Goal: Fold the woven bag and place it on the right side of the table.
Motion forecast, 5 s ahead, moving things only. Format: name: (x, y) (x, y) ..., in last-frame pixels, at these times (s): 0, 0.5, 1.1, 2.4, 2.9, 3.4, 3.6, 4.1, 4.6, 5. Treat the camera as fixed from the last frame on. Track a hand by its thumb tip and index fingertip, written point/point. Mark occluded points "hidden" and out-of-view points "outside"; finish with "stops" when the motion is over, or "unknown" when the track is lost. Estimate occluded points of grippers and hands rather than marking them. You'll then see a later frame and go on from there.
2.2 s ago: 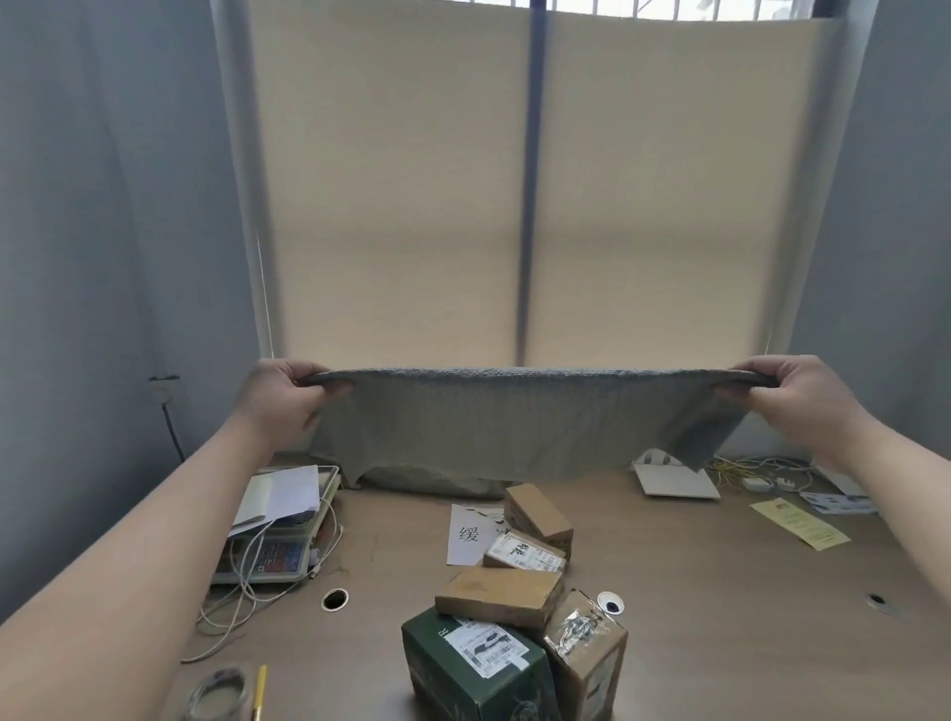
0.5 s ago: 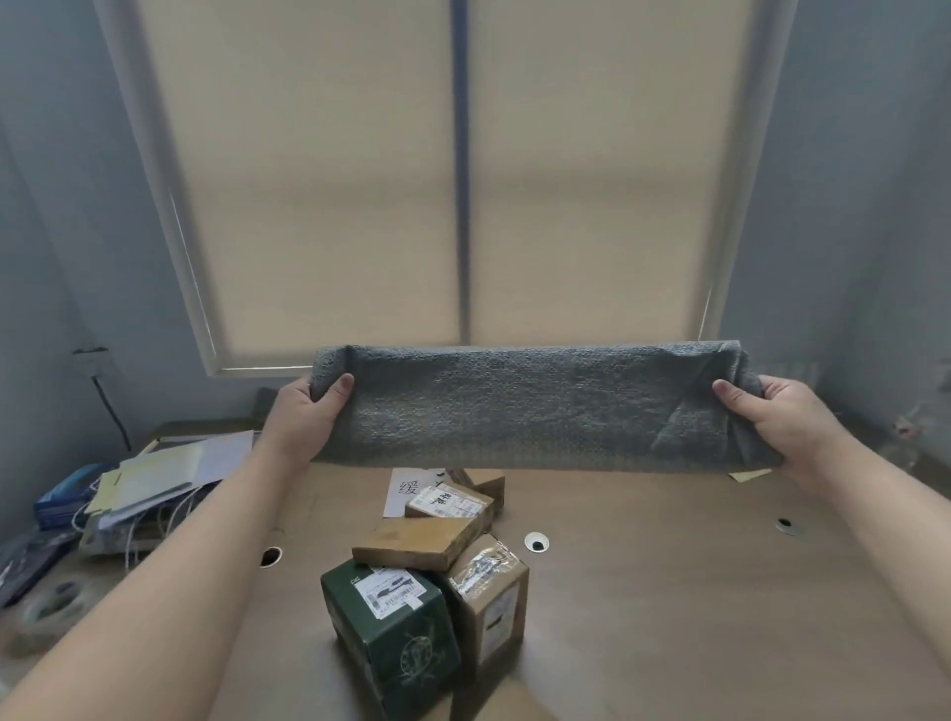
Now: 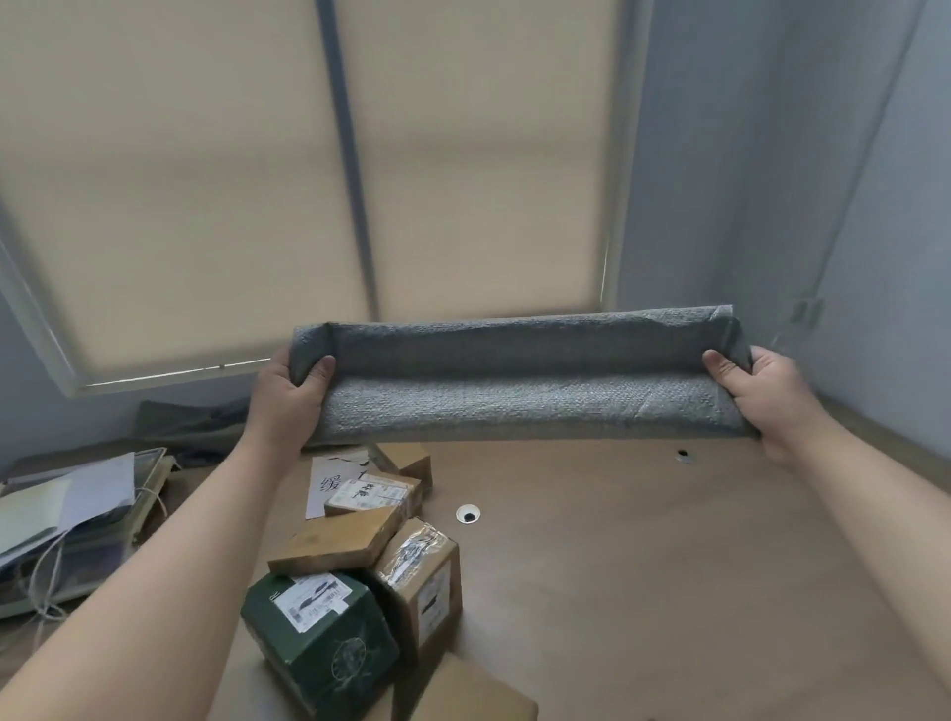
folded gray-green woven bag: (520, 376) (621, 401) (848, 420) (844, 482) (819, 519) (831, 510) (814, 507) (794, 513) (801, 519) (805, 508)
left hand: (332, 356)/(332, 347) (441, 358)/(445, 346) (654, 353)/(646, 354) (743, 374)/(729, 372) (732, 415)/(720, 414) (761, 434)/(745, 423) (800, 464)/(781, 448) (788, 475)/(769, 454) (766, 463)/(748, 443) (790, 490)/(775, 472)
right hand: (714, 351)/(696, 356) (867, 411)/(824, 395) outside outside outside (938, 508)/(948, 536) (845, 496)/(835, 487) (812, 523)/(804, 504) (853, 571)/(838, 543) (855, 564)/(838, 541)

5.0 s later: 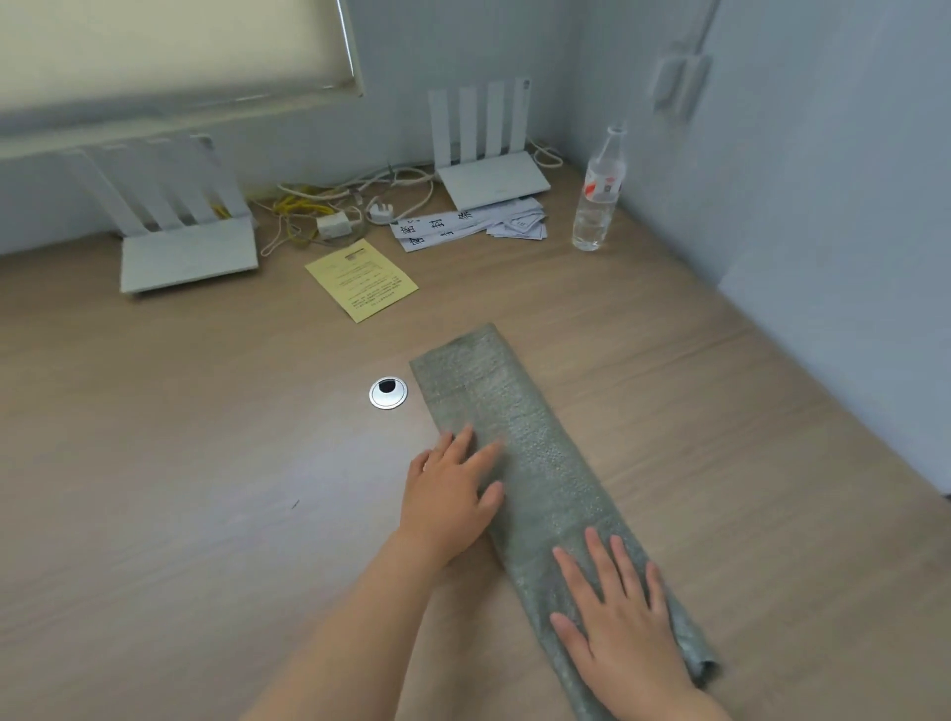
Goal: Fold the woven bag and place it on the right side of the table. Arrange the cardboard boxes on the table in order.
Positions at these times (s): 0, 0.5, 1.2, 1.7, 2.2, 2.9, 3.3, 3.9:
folded gray-green woven bag: (538, 491) (562, 460) stops
left hand: (499, 481)/(498, 435) (251, 709)/(227, 591) unknown
right hand: (552, 634)/(557, 564) (407, 686)/(406, 602) outside outside outside unknown

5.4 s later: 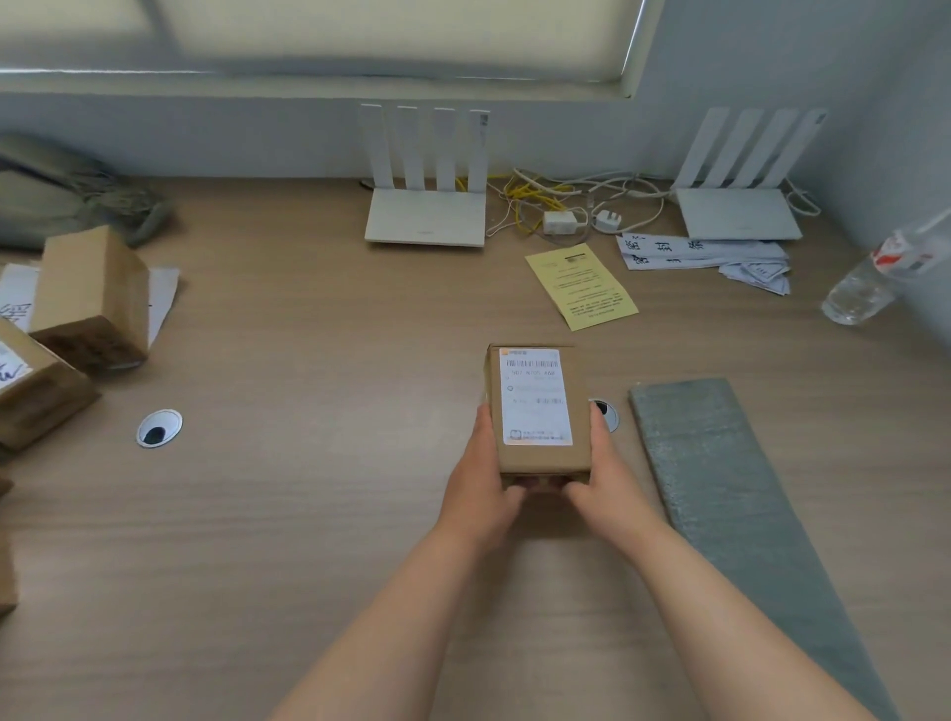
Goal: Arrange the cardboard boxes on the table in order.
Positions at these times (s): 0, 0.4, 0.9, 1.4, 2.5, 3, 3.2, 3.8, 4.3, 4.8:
left hand: (526, 484)/(512, 404) (500, 496)/(455, 408) (219, 684)/(192, 541) unknown
right hand: (571, 487)/(562, 398) (558, 494)/(602, 407) (339, 671)/(356, 568) unknown

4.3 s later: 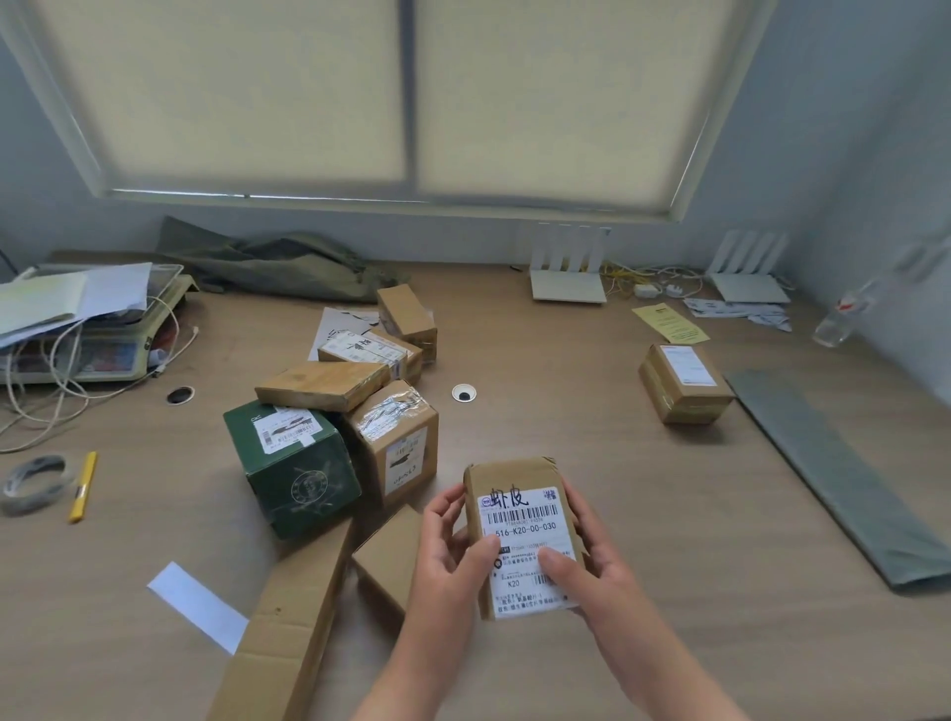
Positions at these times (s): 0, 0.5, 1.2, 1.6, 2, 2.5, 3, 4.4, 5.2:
small cardboard box with barcode label: (522, 538) (590, 504) (739, 456) (754, 452) (766, 454) (741, 446) (728, 436) (722, 440) (722, 440)
left hand: (506, 544)/(475, 489) (590, 541)/(541, 462) (762, 513)/(681, 421) (755, 500)/(733, 425) (784, 488)/(764, 430) (755, 467)/(745, 420) (743, 457)/(732, 415) (643, 459)/(627, 421) (510, 484)/(490, 449)
right hand: (537, 556)/(552, 482) (610, 528)/(611, 474) (755, 512)/(746, 441) (763, 498)/(768, 438) (774, 491)/(773, 444) (753, 475)/(741, 432) (741, 464)/(746, 427) (681, 464)/(684, 424) (541, 501)/(533, 466)

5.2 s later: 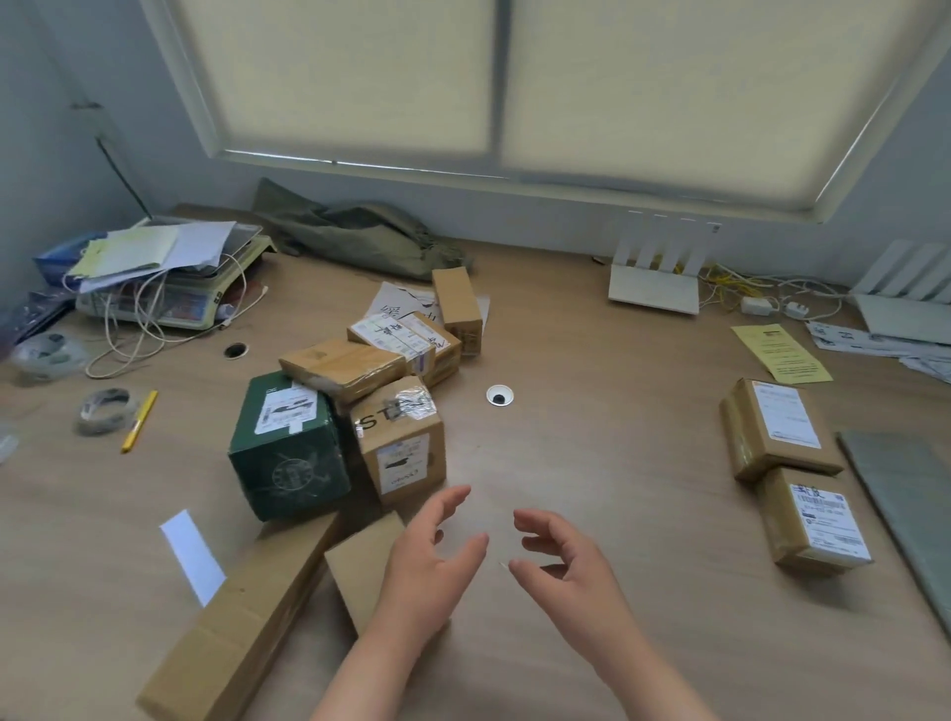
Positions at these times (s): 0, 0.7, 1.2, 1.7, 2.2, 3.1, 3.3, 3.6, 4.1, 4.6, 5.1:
medium cardboard box with handwritten characters on label: (369, 572) (403, 595) (441, 567) (498, 478) (509, 455) (532, 503) (550, 508) (632, 528) (754, 574) (831, 624) (845, 638)
left hand: (484, 531)/(472, 483) (365, 568)/(366, 528) (389, 499)/(396, 510) (435, 456)/(429, 438) (435, 455)/(439, 446) (507, 475)/(480, 435) (520, 478)/(513, 436) (624, 514)/(601, 461) (771, 599)/(750, 519) (859, 647)/(866, 576) (884, 665)/(884, 592)
right hand: (514, 562)/(515, 516) (407, 628)/(424, 597) (482, 560)/(476, 557) (542, 507)/(544, 469) (570, 476)/(577, 452) (561, 518)/(557, 520) (576, 538)/(577, 511) (644, 632)/(667, 524) (798, 681)/(831, 554) outside/(912, 600) (937, 694)/(911, 600)

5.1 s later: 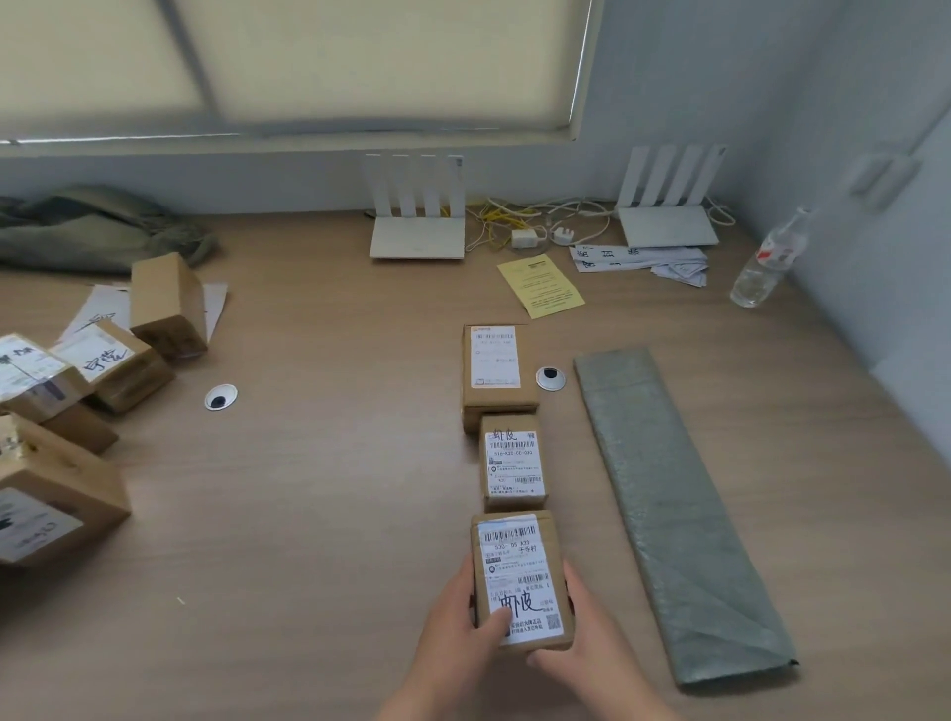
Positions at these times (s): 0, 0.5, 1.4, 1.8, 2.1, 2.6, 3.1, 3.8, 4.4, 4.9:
medium cardboard box with handwritten characters on label: (520, 580) (518, 563) (538, 559) stops
taped cardboard box with handwritten number on label: (54, 494) (54, 494) (54, 494) (54, 494) (54, 494) (54, 494) (60, 493) (82, 562) (70, 538) (114, 533)
left hand: (503, 615)/(506, 540) (499, 592)/(496, 531) (228, 626)/(251, 538) (169, 626)/(178, 547) (95, 613)/(106, 540) outside outside outside outside outside
right hand: (518, 642)/(522, 544) (524, 630)/(523, 533) (338, 615)/(343, 559) (281, 602)/(279, 556) (197, 589)/(194, 546) outside outside/(7, 465) outside/(0, 484) outside outside/(22, 496)

